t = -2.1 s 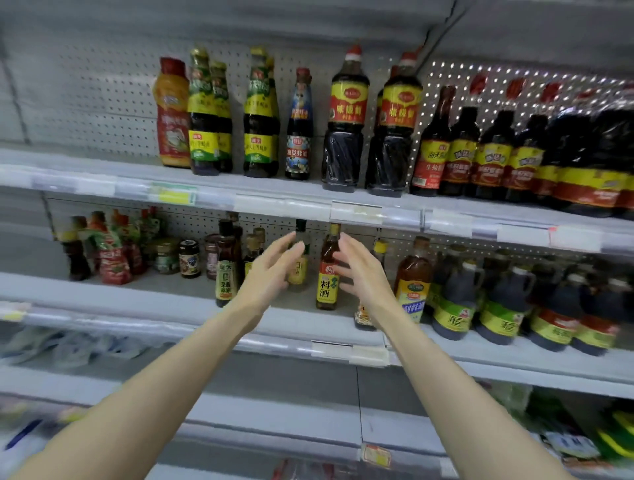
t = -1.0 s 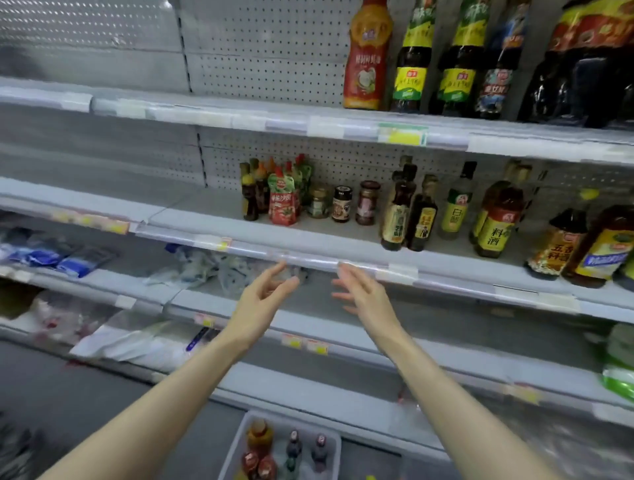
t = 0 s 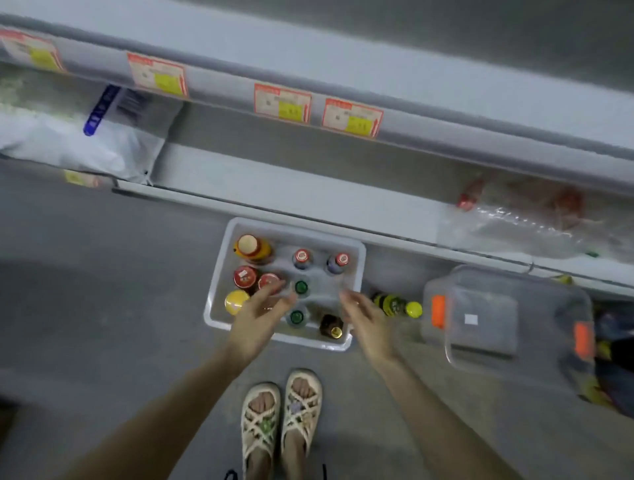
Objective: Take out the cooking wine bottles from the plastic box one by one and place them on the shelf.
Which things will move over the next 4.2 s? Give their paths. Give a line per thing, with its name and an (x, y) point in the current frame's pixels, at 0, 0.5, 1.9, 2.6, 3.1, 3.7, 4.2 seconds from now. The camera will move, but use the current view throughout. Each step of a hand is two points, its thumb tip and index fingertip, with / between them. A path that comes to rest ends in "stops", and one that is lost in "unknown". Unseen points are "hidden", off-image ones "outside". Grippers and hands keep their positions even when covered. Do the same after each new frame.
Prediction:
amber cooking wine bottle: (332, 326) (329, 323) (420, 304) hidden hidden hidden hidden
left hand: (293, 297)/(289, 284) (299, 314)/(295, 306) (376, 295)/(372, 265) unknown
right hand: (340, 295)/(337, 296) (330, 324)/(332, 319) (447, 262)/(445, 278) unknown

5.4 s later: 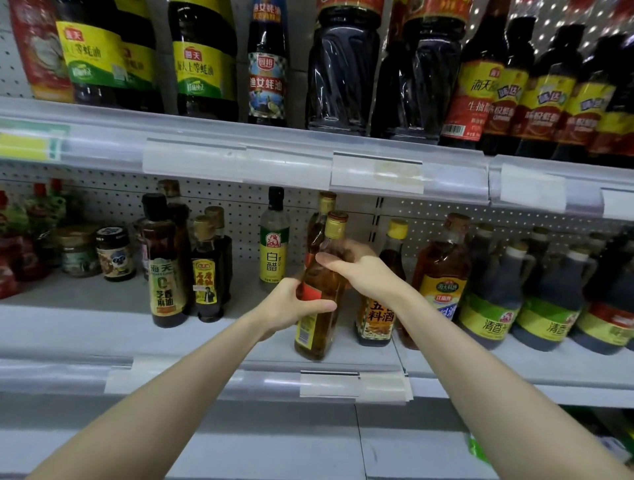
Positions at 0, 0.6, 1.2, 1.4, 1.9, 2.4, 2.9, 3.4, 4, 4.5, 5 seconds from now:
amber cooking wine bottle: (321, 292) (323, 292) (320, 291) (325, 291) (326, 292) (322, 285) (322, 281) stops
left hand: (334, 302)/(324, 290) (330, 309)/(314, 285) (327, 310)/(307, 292) (330, 312)/(312, 284) (319, 289)/(305, 273) (313, 275)/(318, 269) (311, 273)/(320, 275) (310, 269)/(319, 277) (308, 269)/(320, 274) (309, 269)/(320, 275) (305, 264)/(313, 264)
right hand: (315, 252)/(318, 242) (325, 255)/(329, 244) (327, 269)/(336, 256) (336, 267)/(335, 259) (346, 281)/(344, 281) (346, 273)/(329, 281) (344, 270)/(327, 281) (343, 270)/(323, 282) (342, 268)/(321, 283) (341, 266)/(320, 281) (347, 266)/(333, 275)

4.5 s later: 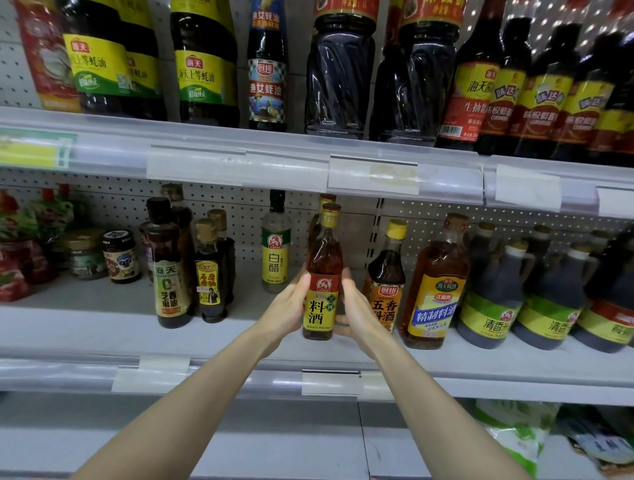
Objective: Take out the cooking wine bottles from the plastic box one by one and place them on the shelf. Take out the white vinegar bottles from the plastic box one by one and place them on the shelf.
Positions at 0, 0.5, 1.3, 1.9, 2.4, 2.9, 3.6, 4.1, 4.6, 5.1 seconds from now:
amber cooking wine bottle: (322, 277) (323, 278) (335, 279) stops
left hand: (310, 270)/(321, 276) (306, 265)/(314, 264) (210, 436)/(214, 320) unknown
right hand: (342, 266)/(321, 282) (347, 267)/(334, 275) (337, 368)/(344, 303) unknown

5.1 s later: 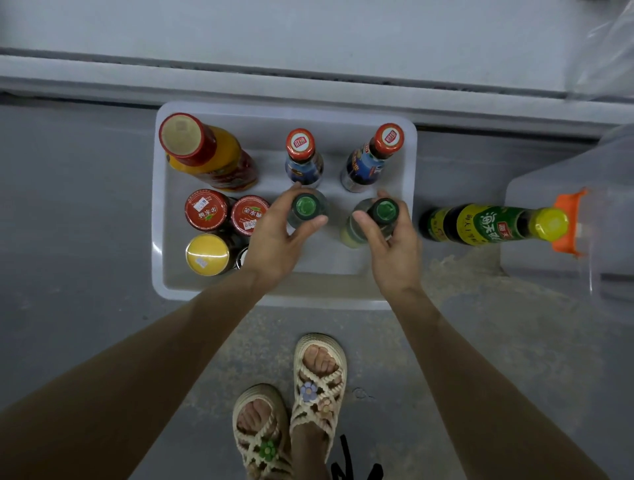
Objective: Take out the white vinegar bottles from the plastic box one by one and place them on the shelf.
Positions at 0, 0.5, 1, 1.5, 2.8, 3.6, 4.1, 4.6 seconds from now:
clear green-capped white vinegar bottle: (369, 221) (473, 290) hidden hidden hidden hidden hidden hidden
clear green-capped white vinegar bottle: (307, 211) (303, 253) hidden hidden hidden hidden hidden hidden
left hand: (323, 217)/(315, 190) (340, 220)/(314, 204) unknown
right hand: (357, 212)/(376, 191) (450, 198)/(467, 199) unknown

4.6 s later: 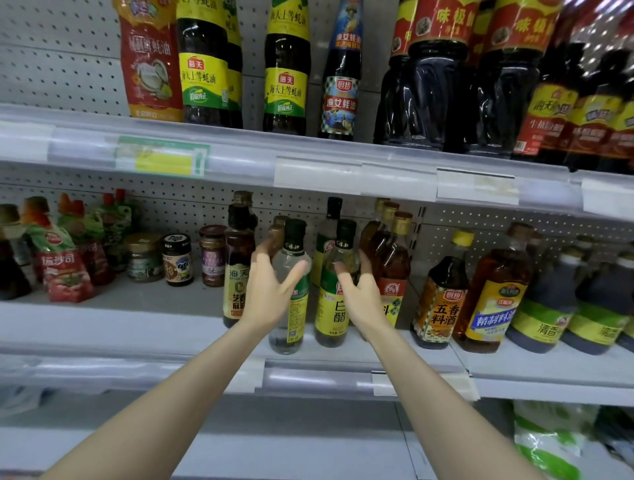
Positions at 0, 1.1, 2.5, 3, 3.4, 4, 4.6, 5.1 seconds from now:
clear green-capped white vinegar bottle: (337, 287) (332, 276) (326, 251) stops
clear green-capped white vinegar bottle: (290, 290) (291, 292) (305, 294) (322, 297) (331, 297) (337, 298) (334, 291) (333, 288)
left hand: (305, 260)/(277, 239) (305, 306)/(280, 279) (319, 309)/(301, 280) (336, 306)/(312, 290) (333, 304)/(319, 288) (323, 300)/(318, 279) (320, 289)/(326, 278) (317, 284)/(328, 278)
right hand: (339, 261)/(357, 247) (330, 280)/(350, 262) (335, 289)/(326, 297) (349, 290)/(336, 288) (351, 289)/(342, 299) (356, 300)/(353, 289) (354, 294)/(341, 289) (354, 289)/(340, 288)

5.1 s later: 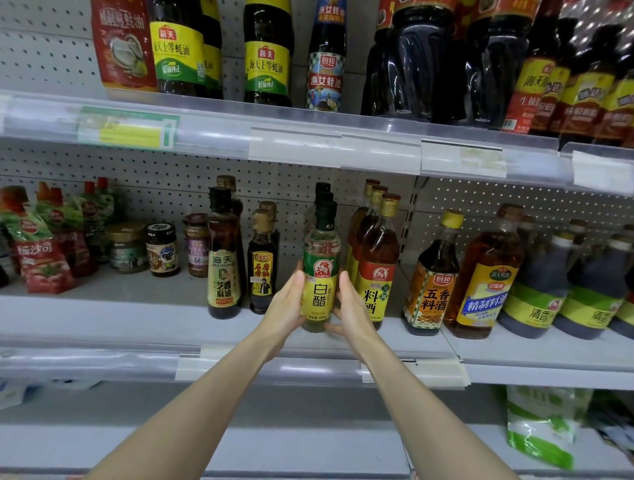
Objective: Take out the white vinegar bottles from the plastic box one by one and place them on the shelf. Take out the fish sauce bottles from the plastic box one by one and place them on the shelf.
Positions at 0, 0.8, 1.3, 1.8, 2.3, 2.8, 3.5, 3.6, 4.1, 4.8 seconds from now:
left hand: (303, 267)/(314, 261) (302, 266)/(313, 262) (303, 266)/(316, 263) (309, 269)/(303, 253) (236, 378)/(232, 343) outside outside outside outside outside
right hand: (341, 271)/(327, 271) (340, 270)/(329, 272) (340, 271)/(328, 272) (342, 268)/(341, 258) (287, 352)/(288, 336) outside outside outside outside outside

